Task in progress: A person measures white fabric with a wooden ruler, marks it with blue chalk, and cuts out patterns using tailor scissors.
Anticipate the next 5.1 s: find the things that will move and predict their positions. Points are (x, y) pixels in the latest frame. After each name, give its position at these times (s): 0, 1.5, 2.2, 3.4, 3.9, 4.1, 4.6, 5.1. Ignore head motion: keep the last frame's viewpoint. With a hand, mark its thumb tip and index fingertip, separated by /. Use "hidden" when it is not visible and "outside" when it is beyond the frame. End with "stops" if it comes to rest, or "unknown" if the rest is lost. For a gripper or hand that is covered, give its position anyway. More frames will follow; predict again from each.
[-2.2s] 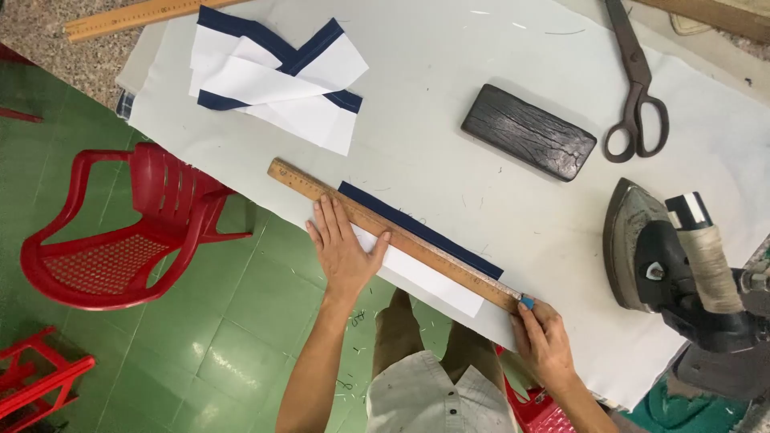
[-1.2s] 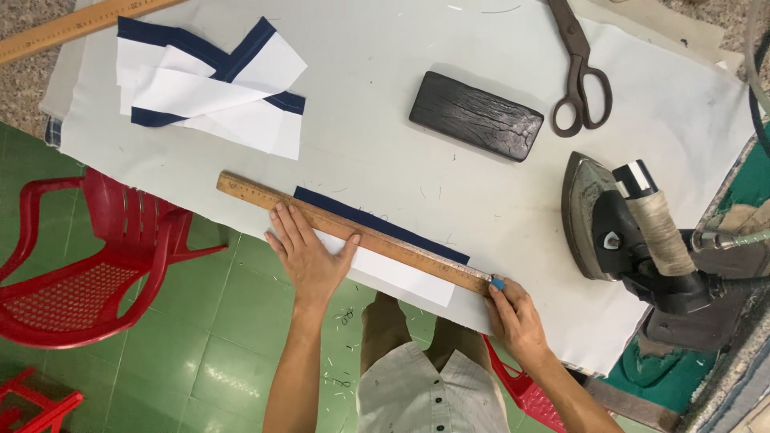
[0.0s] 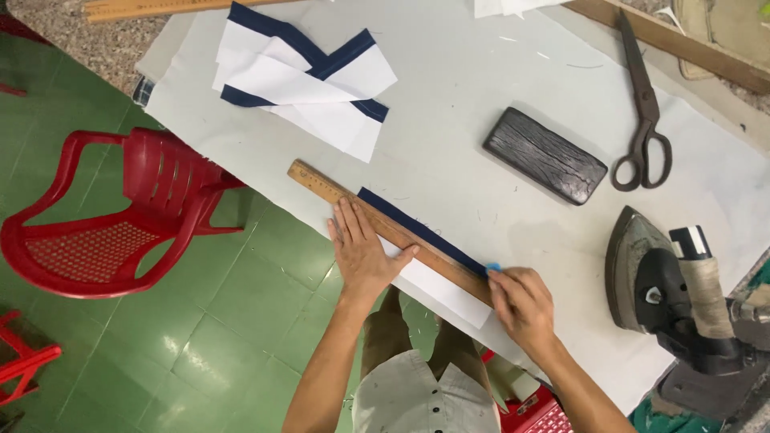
brown wooden ruler: (392, 233) (415, 247) (406, 240) (411, 242) (407, 240) (438, 128) (422, 7) (422, 7)
blue tailor's chalk: (493, 267) (557, 311) (530, 246) stops
steam iron: (669, 289) (669, 289) (638, 271) (717, 359) (708, 358) stops
bunch of navy-trimmed white fabric strips: (306, 82) (306, 82) (306, 82) (306, 82) (306, 82) (306, 82) (309, 78) (335, 87)
left hand: (418, 253)/(356, 203) (423, 257)/(356, 208) (412, 244)/(346, 202) (370, 225)/(368, 193) (348, 204)/(338, 190) (354, 80)/(348, 66) (344, 6)/outside (329, 103)/(326, 89)
right hand: (492, 283)/(491, 269) (570, 322)/(563, 317) (657, 270)/(684, 268) (741, 360)/outside (499, 313)/(513, 314) (576, 205)/(592, 209) (364, 74)/(395, 58) (452, 107)/(484, 95)

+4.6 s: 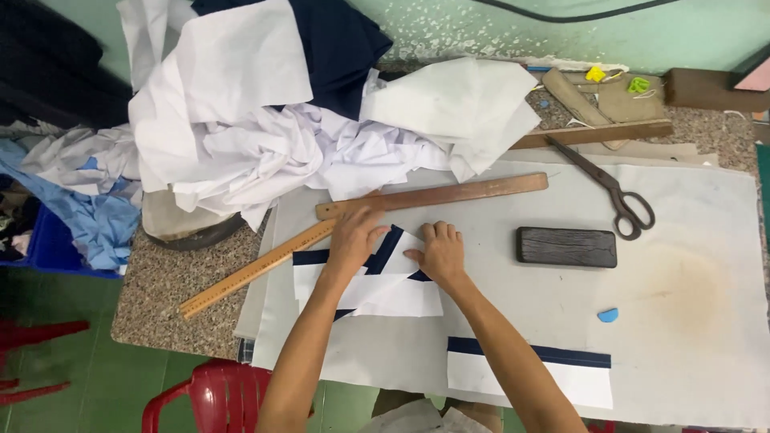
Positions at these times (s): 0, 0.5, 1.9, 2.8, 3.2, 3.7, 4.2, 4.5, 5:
white fabric strip with navy trim: (535, 370) (535, 370) (535, 370) (503, 365) (551, 367) (525, 313) (569, 161) (589, 82) (584, 90)
bunch of navy-trimmed white fabric strips: (373, 277) (410, 282) (446, 327) (503, 365) (552, 367) (525, 313) (570, 161) (590, 82) (584, 90)
left hand: (390, 228)/(385, 213) (408, 293)/(404, 286) (509, 402)/(496, 412) (482, 359)/(471, 329) (536, 376)/(537, 369) (528, 301)/(524, 298) (486, 199)/(488, 196) (482, 201)/(482, 192) (493, 175)/(487, 151)
right hand: (409, 253)/(425, 232) (516, 268)/(528, 248) (485, 335)/(492, 320) (566, 368)/(575, 377) (613, 351)/(620, 342) (550, 333)/(585, 280) (583, 145)/(584, 143) (600, 95)/(635, 99) (584, 311)/(603, 285)

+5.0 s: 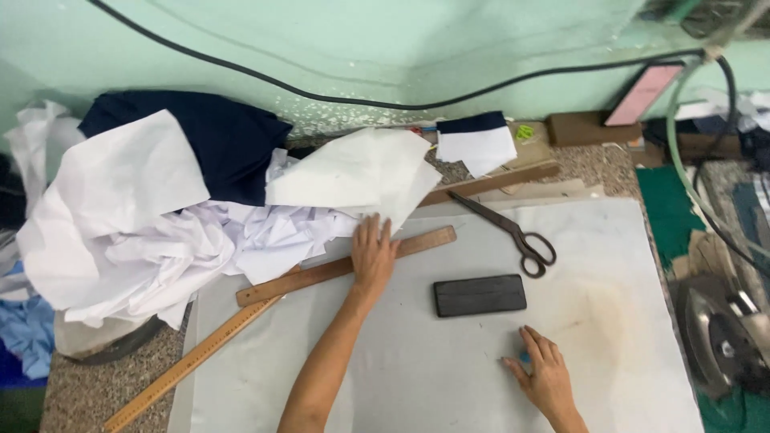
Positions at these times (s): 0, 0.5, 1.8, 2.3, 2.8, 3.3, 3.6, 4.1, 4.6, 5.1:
blue tailor's chalk: (525, 357) (526, 360) (586, 224) stops
large white fabric sheet: (359, 174) (359, 174) (359, 174) (355, 219) (551, 415) (574, 394) (483, 390) (488, 276) (508, 315) (506, 311)
left hand: (399, 240)/(389, 220) (386, 265)/(377, 241) (402, 313)/(375, 297) (400, 323)/(369, 302) (438, 368)/(418, 337) (518, 360)/(524, 345) (490, 382)/(496, 373) (326, 282)/(341, 274) (385, 370)/(424, 374) (417, 347)/(414, 340)
right hand: (507, 358)/(520, 329) (530, 367)/(537, 353) (445, 240)/(447, 232) (442, 310)/(444, 266) (666, 414)/(673, 405) (683, 422)/outside (544, 400)/(562, 352) (671, 341)/(673, 323) (561, 432)/(549, 431) outside/(579, 431)

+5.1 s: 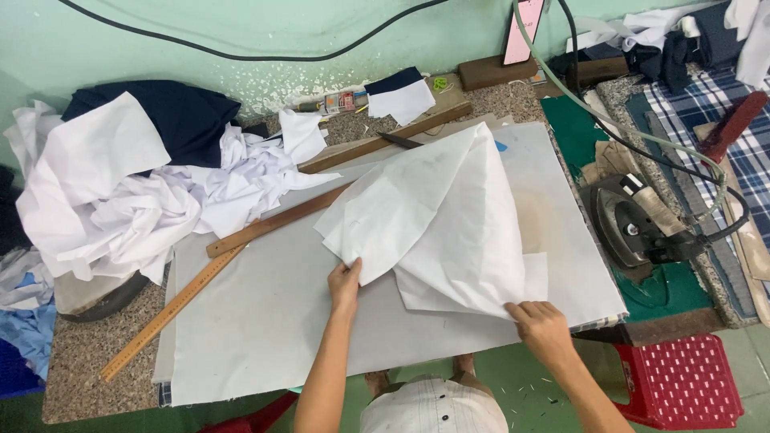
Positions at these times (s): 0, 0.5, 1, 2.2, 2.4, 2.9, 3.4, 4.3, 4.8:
large white fabric sheet: (433, 219) (409, 262) (380, 251) (481, 249) (459, 224) (378, 232) (377, 229) (381, 230) (386, 227)
left hand: (360, 259)/(360, 258) (129, 239)/(124, 233) (216, 244)/(196, 250) (366, 279)/(358, 288) (351, 262)/(355, 266) (304, 300)/(305, 304) (366, 305)/(353, 285) (365, 300)/(354, 278) (323, 259)/(295, 255)
right hand: (531, 312)/(506, 307) (667, 242)/(640, 219) (558, 221)/(564, 207) (523, 69)/(520, 32) (381, 62)/(362, 16) (472, 234)/(474, 214) (449, 296)/(457, 302) (485, 296)/(470, 275) (460, 266)/(485, 240)

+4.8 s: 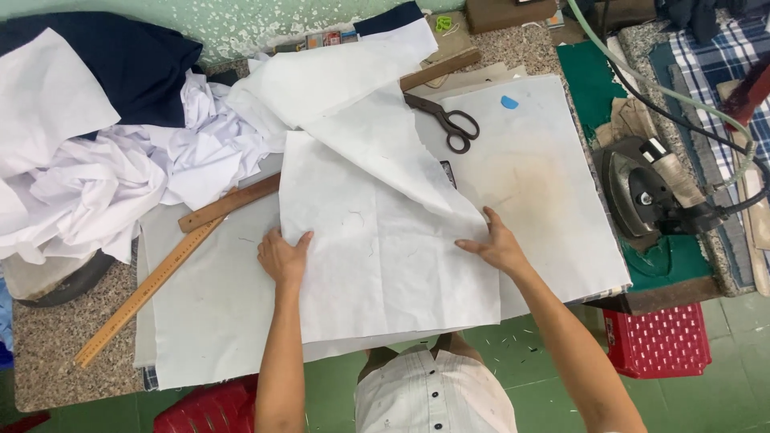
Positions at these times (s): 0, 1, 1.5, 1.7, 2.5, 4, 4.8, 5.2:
brown wooden ruler: (235, 201) (235, 201) (235, 201) (235, 201) (235, 201) (165, 259) outside outside
blue tailor's chalk: (510, 102) (510, 102) (510, 102) (510, 102) (510, 102) (510, 102) (506, 179) (504, 220)
large white fabric sheet: (379, 198) (363, 200) (370, 205) stops
light orange wooden ruler: (156, 279) (156, 279) (156, 279) (156, 279) (156, 279) (144, 288) (161, 286) (161, 286)
left hand: (309, 233)/(277, 229) (319, 301)/(305, 292) (359, 279)/(338, 255) (361, 277)/(339, 255) (305, 302)/(282, 283) (205, 261)/(207, 250) outside (490, 363)/(479, 351)
right hand: (461, 242)/(486, 212) (471, 257)/(469, 246) (441, 219)/(438, 201) (449, 228)/(451, 204) (509, 220)/(516, 202) (471, 212)/(473, 206) (497, 105)/(503, 105) (505, 220)/(501, 214)

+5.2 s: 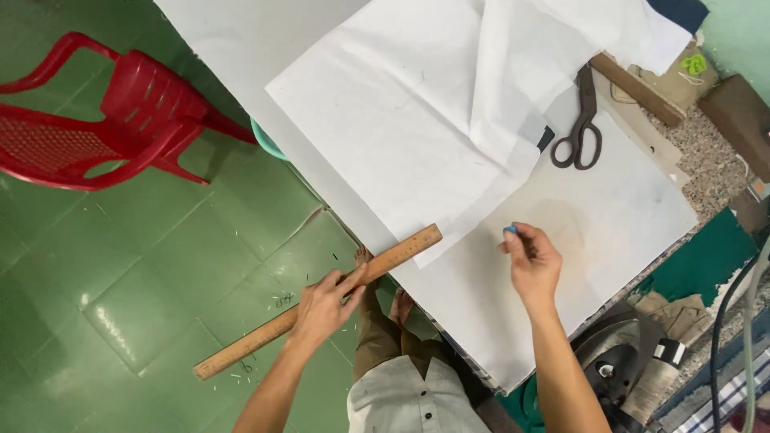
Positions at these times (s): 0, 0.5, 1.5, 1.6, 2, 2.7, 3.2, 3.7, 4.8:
brown wooden ruler: (319, 302) (326, 318) (326, 317) (326, 318) (302, 284) (162, 127) (158, 120) (158, 124) (355, 148)
blue tailor's chalk: (510, 230) (469, 245) (441, 239) (440, 239) (467, 231) (326, 73) (282, 45) (277, 48) (483, 235)
left hand: (359, 288)/(364, 271) (369, 297)/(370, 285) (370, 300)/(371, 288) (370, 300)/(371, 287) (334, 271)/(334, 252) (220, 126)/(221, 108) (217, 122)/(218, 109) (219, 125)/(221, 112) (319, 129)/(302, 150)
right hand: (509, 234)/(514, 227) (473, 249)/(472, 242) (449, 247)/(444, 238) (448, 247)/(443, 238) (477, 240)/(470, 230) (339, 87)/(340, 84) (297, 61)/(297, 53) (293, 65)/(289, 53) (454, 250)/(475, 236)

